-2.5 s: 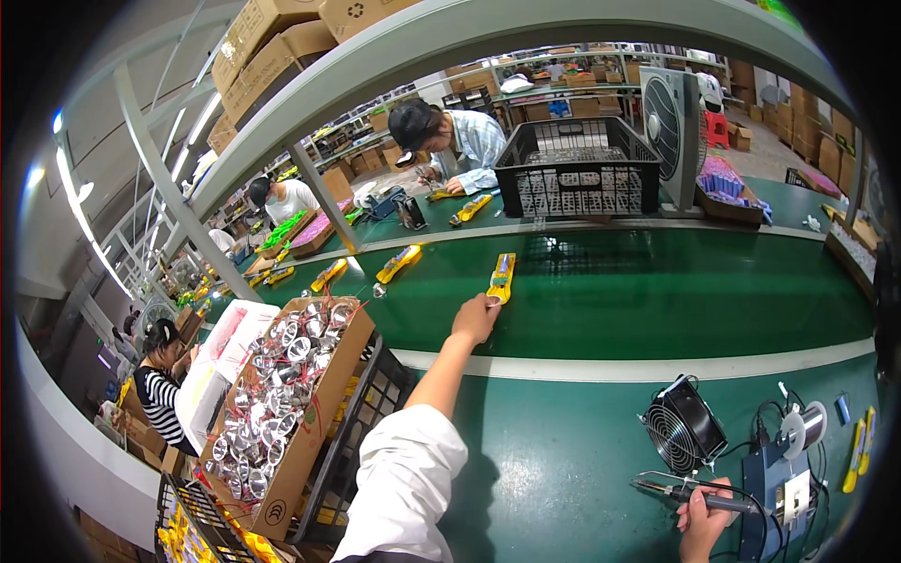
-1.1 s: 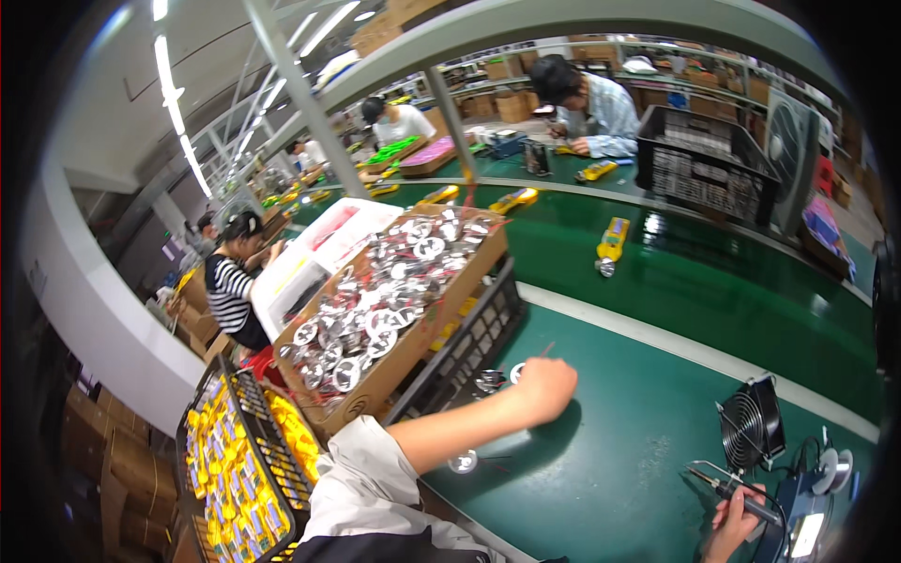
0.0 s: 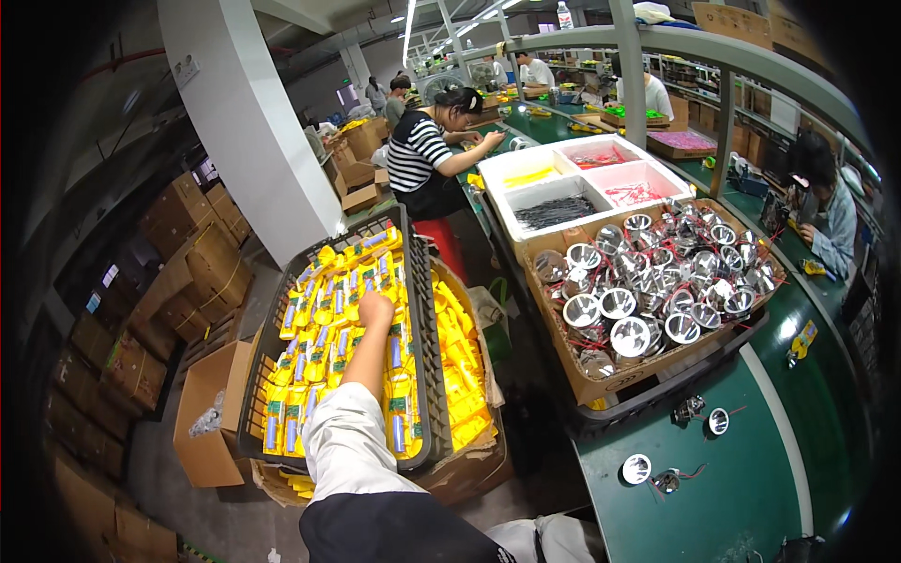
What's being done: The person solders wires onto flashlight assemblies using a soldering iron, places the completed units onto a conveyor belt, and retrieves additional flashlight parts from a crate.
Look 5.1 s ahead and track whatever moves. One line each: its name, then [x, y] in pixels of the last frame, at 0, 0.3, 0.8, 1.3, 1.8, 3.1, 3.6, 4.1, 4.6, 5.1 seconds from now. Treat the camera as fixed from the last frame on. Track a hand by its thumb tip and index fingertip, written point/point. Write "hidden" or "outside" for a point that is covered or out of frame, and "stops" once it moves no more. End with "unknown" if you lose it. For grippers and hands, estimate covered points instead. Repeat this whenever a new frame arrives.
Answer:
yellow flashlight housing with circuit board: hidden hidden [392, 271] [704, 522] [714, 528] [708, 527] stops
silver reflector with wires: [667, 481] [667, 481] [667, 481] [667, 481] [667, 481] [667, 481] [667, 481] [662, 493] [656, 504] hidden
left hand: [384, 296]/[378, 301] [375, 289]/[370, 297] [363, 326]/[361, 348] [669, 525]/[660, 523] [689, 544]/[703, 520] [679, 556]/[679, 550] [672, 547]/[669, 541] [686, 475]/[687, 467] [679, 506]/[679, 503] [666, 539]/[669, 534]

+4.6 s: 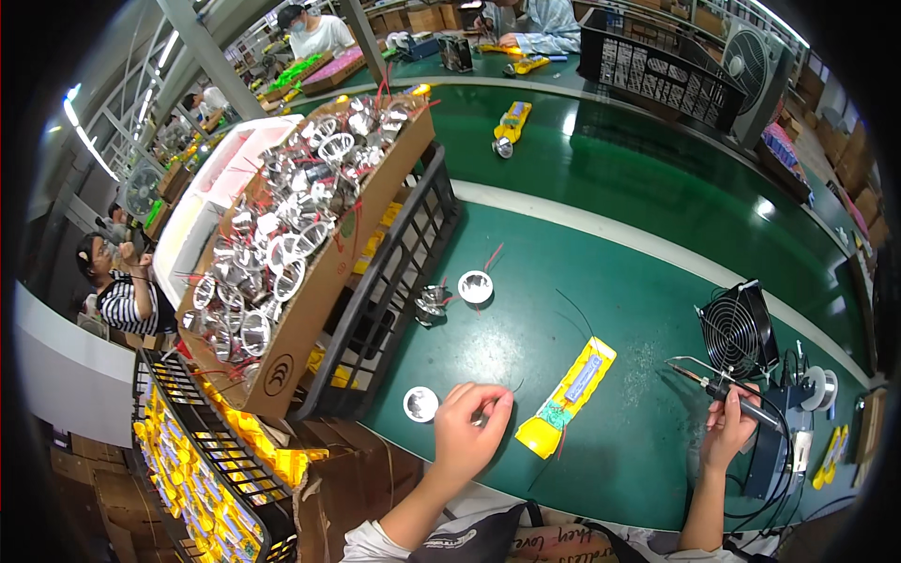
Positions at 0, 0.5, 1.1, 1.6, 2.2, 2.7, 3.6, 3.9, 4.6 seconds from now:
soldering iron: [735, 398] [667, 447] [634, 458] [628, 463] [625, 471] [621, 469] [621, 467] [621, 467] [635, 479]
left hand: [506, 399]/[502, 397] [529, 434]/[527, 428] [533, 431]/[534, 426] stops
right hand: [735, 389]/[735, 387] [670, 438]/[673, 437] [632, 449]/[638, 448] [628, 454]/[639, 454] [620, 465]/[637, 460] [616, 462]/[634, 458] [617, 462]/[634, 459] [618, 464]/[634, 458] [634, 478]/[650, 471]

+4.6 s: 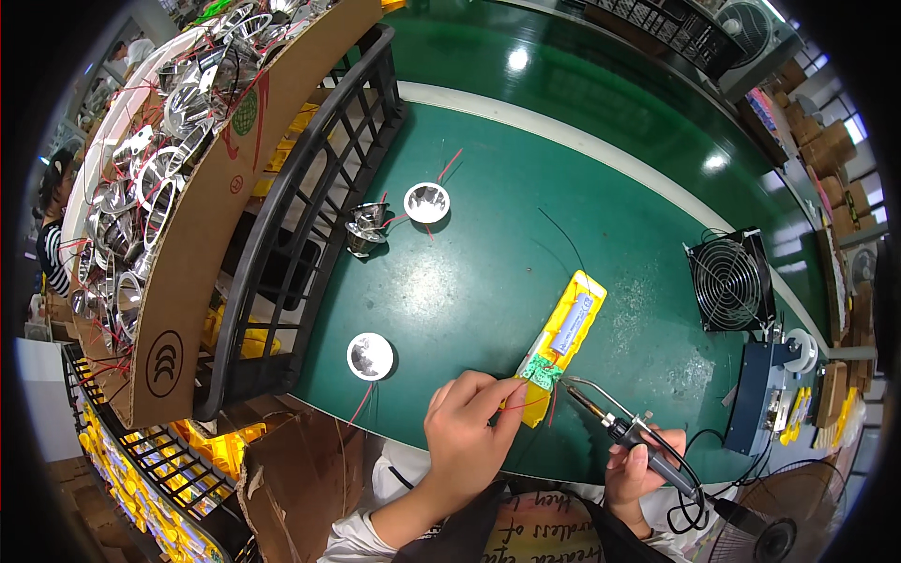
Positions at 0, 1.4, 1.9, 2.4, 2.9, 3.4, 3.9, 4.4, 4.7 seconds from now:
soldering iron: [636, 443] [681, 383] [681, 383] [658, 402] [649, 404] [640, 406] [642, 409] [652, 410] [662, 405]
yellow flashlight housing with circuit board: [558, 345] [548, 366] stops
left hand: [516, 392]/[515, 384] [498, 424]/[505, 412] [498, 423]/[508, 412] [518, 423]/[516, 420] [516, 420]/[514, 416] stops
right hand: [639, 444]/[651, 433] [694, 379]/[693, 370] [692, 379]/[691, 372] [665, 397]/[664, 388] unknown

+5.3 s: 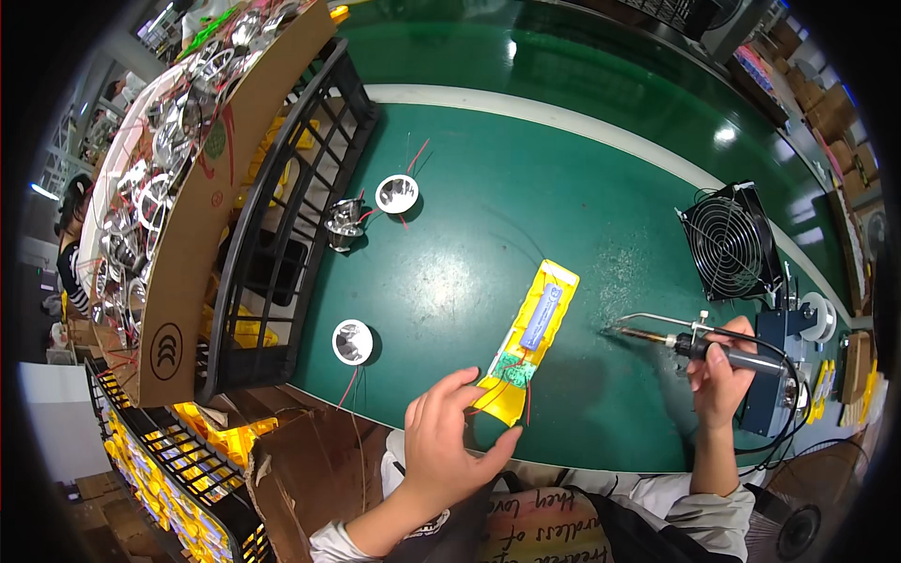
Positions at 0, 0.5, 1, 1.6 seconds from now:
soldering iron: [708, 350] [725, 345] [730, 345] [724, 333]
yellow flashlight housing with circuit board: [527, 342] [532, 160] [518, 31] hidden
left hand: [501, 419]/[482, 390] [514, 232]/[483, 188] [515, 60]/[484, 47] [101, 508]/[81, 442]
right hand: [716, 344]/[717, 339] [733, 340]/[735, 337] [733, 339]/[736, 340] [726, 331]/[727, 324]

